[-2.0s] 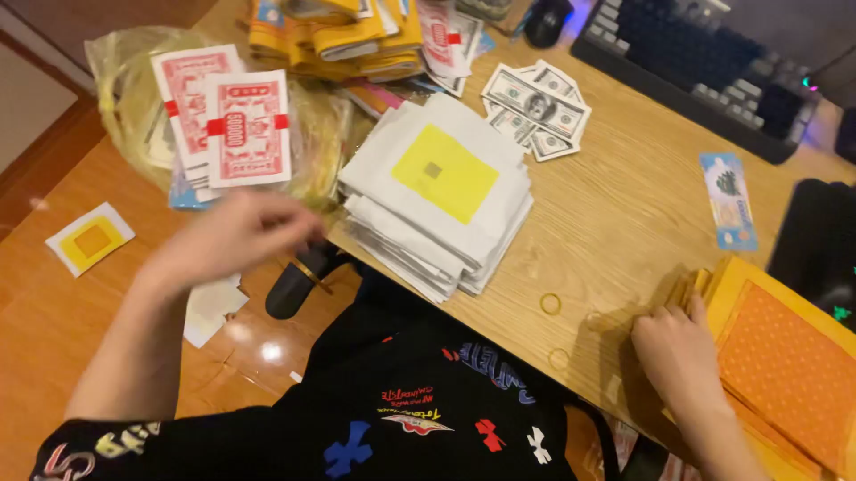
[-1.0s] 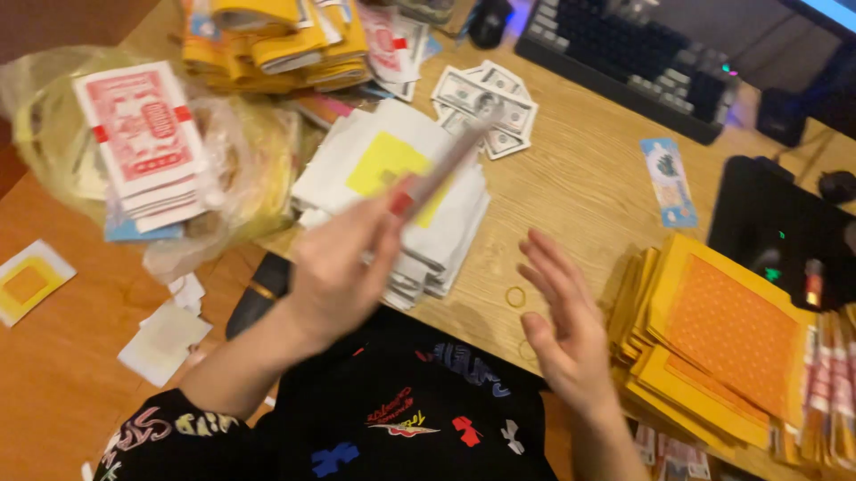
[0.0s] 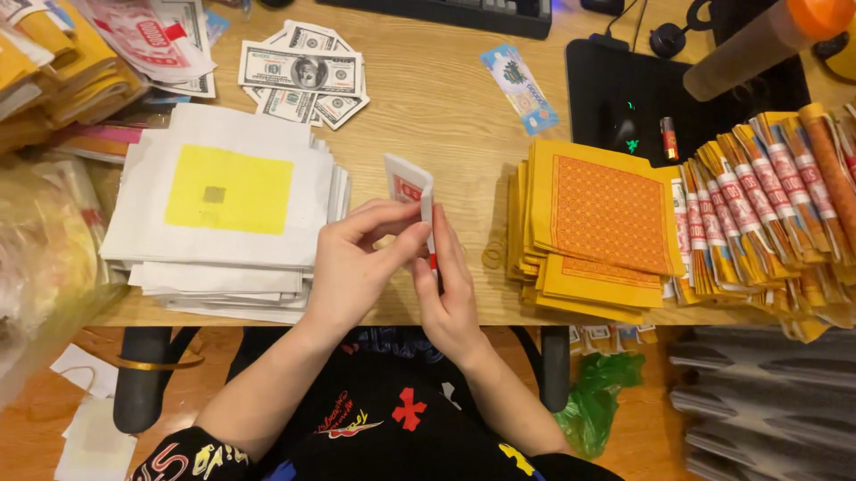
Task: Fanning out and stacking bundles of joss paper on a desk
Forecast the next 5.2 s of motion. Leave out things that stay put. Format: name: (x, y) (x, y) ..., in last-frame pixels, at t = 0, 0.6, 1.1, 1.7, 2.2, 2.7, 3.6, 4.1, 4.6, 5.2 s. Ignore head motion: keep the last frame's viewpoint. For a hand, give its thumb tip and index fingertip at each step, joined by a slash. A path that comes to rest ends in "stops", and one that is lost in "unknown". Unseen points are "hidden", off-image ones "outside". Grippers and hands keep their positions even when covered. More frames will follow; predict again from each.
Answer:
red-printed white joss paper bundle: (415, 207) (411, 200) (419, 210) (374, 209) (414, 235) (394, 237) (420, 223) (420, 216) (412, 209) (399, 225)
red-printed white joss paper stack: hidden hidden (453, 226) (581, 208) (593, 216) stops
red and orange lighter: (669, 138) (669, 138) (669, 138) (669, 138) (669, 138) (709, 111) (431, 244) (433, 237) (403, 228) (387, 249)
left hand: (425, 227)/(420, 202) (429, 239)/(439, 233) (416, 233)/(420, 246) (351, 208)/(332, 188) (388, 218)/(385, 200) (387, 210)/(417, 202) (408, 191)/(458, 170) (392, 176)/(445, 147) (356, 166)/(413, 117) (369, 192)/(430, 193)
right hand: (419, 262)/(436, 212) (448, 242)/(463, 205) (423, 242)/(446, 218) (605, 213)/(633, 192) (686, 150)/(703, 138) (660, 146)/(671, 140) (454, 240)/(431, 227) (431, 234)/(429, 207) (414, 230)/(410, 212) (415, 241)/(400, 231)

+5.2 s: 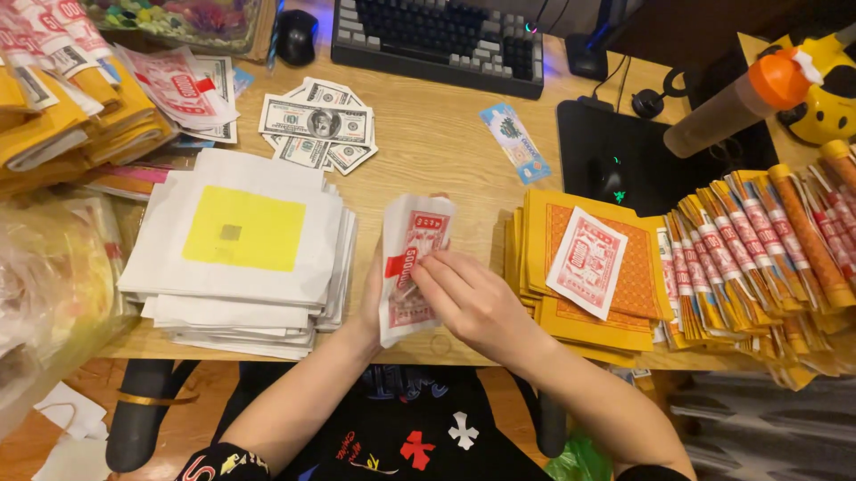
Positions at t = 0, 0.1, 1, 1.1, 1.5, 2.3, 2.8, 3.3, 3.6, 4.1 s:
red-printed white joss paper bundle: (412, 266) (412, 262) (412, 273) (417, 267) (401, 292) (404, 272) (392, 274) (391, 271) (386, 259) (368, 275)
red and orange lighter: (407, 287) (404, 281) (411, 285) (420, 278) (414, 280) (399, 285) (387, 285) (386, 279) (385, 275) (377, 288)
left hand: (383, 235)/(439, 237) (375, 225)/(424, 190) (378, 253)/(413, 204) (386, 248)/(418, 201) (412, 251)/(435, 211) (412, 251)/(419, 239) (338, 228)/(397, 182) (350, 235)/(409, 195) (325, 250)/(359, 175) (309, 250)/(358, 186)
right hand: (427, 281)/(413, 271) (417, 272)/(411, 264) (414, 292)/(415, 282) (417, 293)/(421, 273) (418, 286)/(410, 274) (412, 284)/(405, 271) (401, 289)/(403, 278) (391, 302)/(398, 302) (386, 293)/(396, 272) (380, 299)/(387, 286)

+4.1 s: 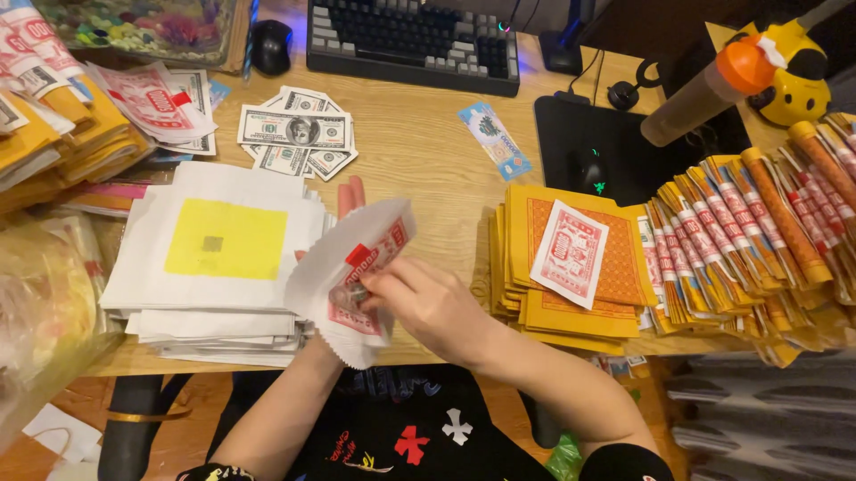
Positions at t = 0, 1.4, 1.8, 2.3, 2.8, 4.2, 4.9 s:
red-printed white joss paper bundle: (350, 278) (362, 284) (382, 270) (396, 239) (331, 192) (468, 220) (467, 222)
red and orange lighter: (358, 290) hidden hidden (392, 251) (443, 240) hidden hidden
left hand: (290, 257)/(338, 190) (304, 261)/(366, 188) (325, 276)/(351, 185) (359, 237)/(392, 239) (319, 216)/(311, 200) (375, 222)/(379, 210) (377, 224)/(370, 210)
right hand: (363, 301)/(369, 287) (376, 297)/(373, 294) (375, 306)/(380, 282) (382, 277)/(394, 250) (432, 253)/(434, 231) (458, 234)/(463, 227) (454, 231)/(462, 233)

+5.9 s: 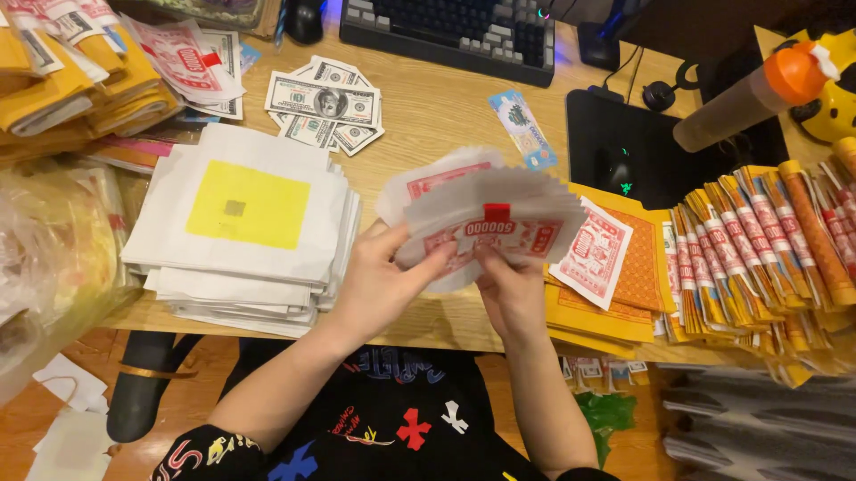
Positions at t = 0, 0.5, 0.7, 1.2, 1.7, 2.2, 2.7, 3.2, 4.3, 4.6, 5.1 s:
red-printed white joss paper bundle: (488, 227) (476, 309) (451, 282) (428, 262) stops
thin stack of red-printed joss paper: (435, 176) (465, 259) (539, 199) (463, 215) (443, 197) (455, 143) stops
left hand: (460, 255)/(445, 237) (438, 305)/(456, 284) (426, 284)/(428, 262) (430, 238)/(414, 163) (413, 212)/(409, 178) (415, 291)/(419, 288) stops
right hand: (477, 245)/(489, 225) (491, 263)/(492, 238) (566, 207)/(576, 188) (481, 226)/(491, 207) (466, 200)/(468, 188) (487, 172)/(485, 155) (489, 233)/(478, 239) (489, 227)/(472, 231) (471, 246)/(468, 233) (476, 237)/(469, 227) (474, 235)/(467, 228)

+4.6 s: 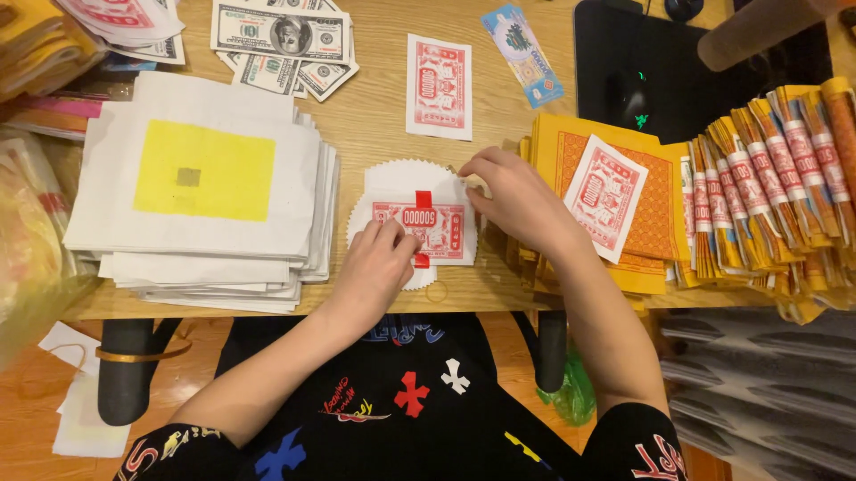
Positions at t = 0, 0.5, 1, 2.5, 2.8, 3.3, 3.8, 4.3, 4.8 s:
thin joss paper stack with red band: hidden hidden hidden (448, 229) (453, 227) (448, 228) (424, 210) (489, 49) (445, 83)
left hand: (405, 257)/(411, 250) (405, 257)/(411, 250) (403, 257)/(412, 250) (399, 185)/(402, 174) (406, 188)/(405, 176) (397, 185)/(399, 175) (402, 220)/(406, 186) (387, 163)/(383, 129) (439, 198)/(442, 181)
right hand: (472, 194)/(464, 182) (469, 191)/(462, 183) (461, 197)/(460, 191) (435, 216)/(438, 213) (443, 218)/(445, 217) (440, 221)/(441, 220) (432, 216)/(437, 183) (537, 66)/(556, 37) (483, 73)/(496, 37)

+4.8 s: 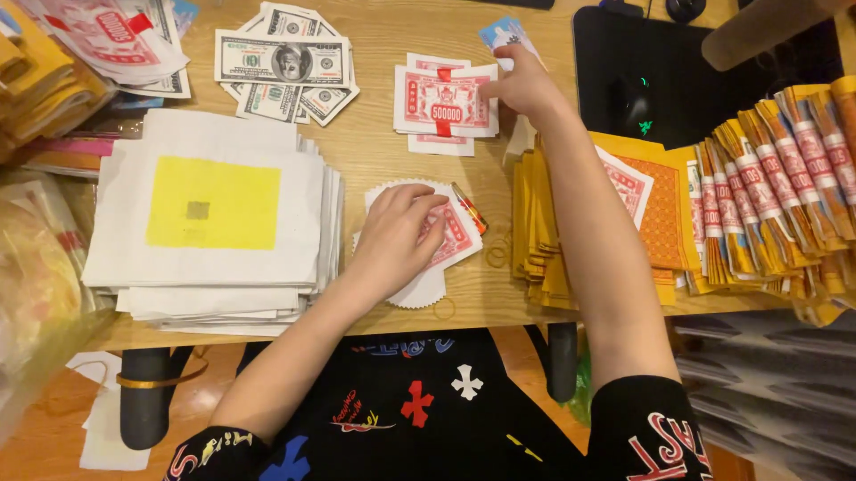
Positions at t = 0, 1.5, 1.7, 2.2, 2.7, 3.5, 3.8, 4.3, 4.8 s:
thin joss paper stack with red band: (445, 102) (431, 82) stops
thin stack of red-printed joss paper: hidden hidden hidden hidden hidden (442, 222) (426, 214) (415, 228) (396, 118)
left hand: (442, 219)/(445, 201) (426, 274)/(436, 261) (428, 273)/(436, 263) (427, 274)/(437, 263) (426, 274)/(435, 263) (431, 219)/(430, 202) (386, 210)/(390, 198) (371, 225)/(385, 216) (367, 207)/(369, 187)
right hand: (483, 89)/(494, 52) (462, 209)/(449, 180) (466, 200)/(445, 177) (457, 199)/(430, 180) (436, 197)/(432, 190) (458, 211)/(460, 143) (448, 222)/(462, 179) (438, 221)/(439, 218) (444, 137)/(448, 139)

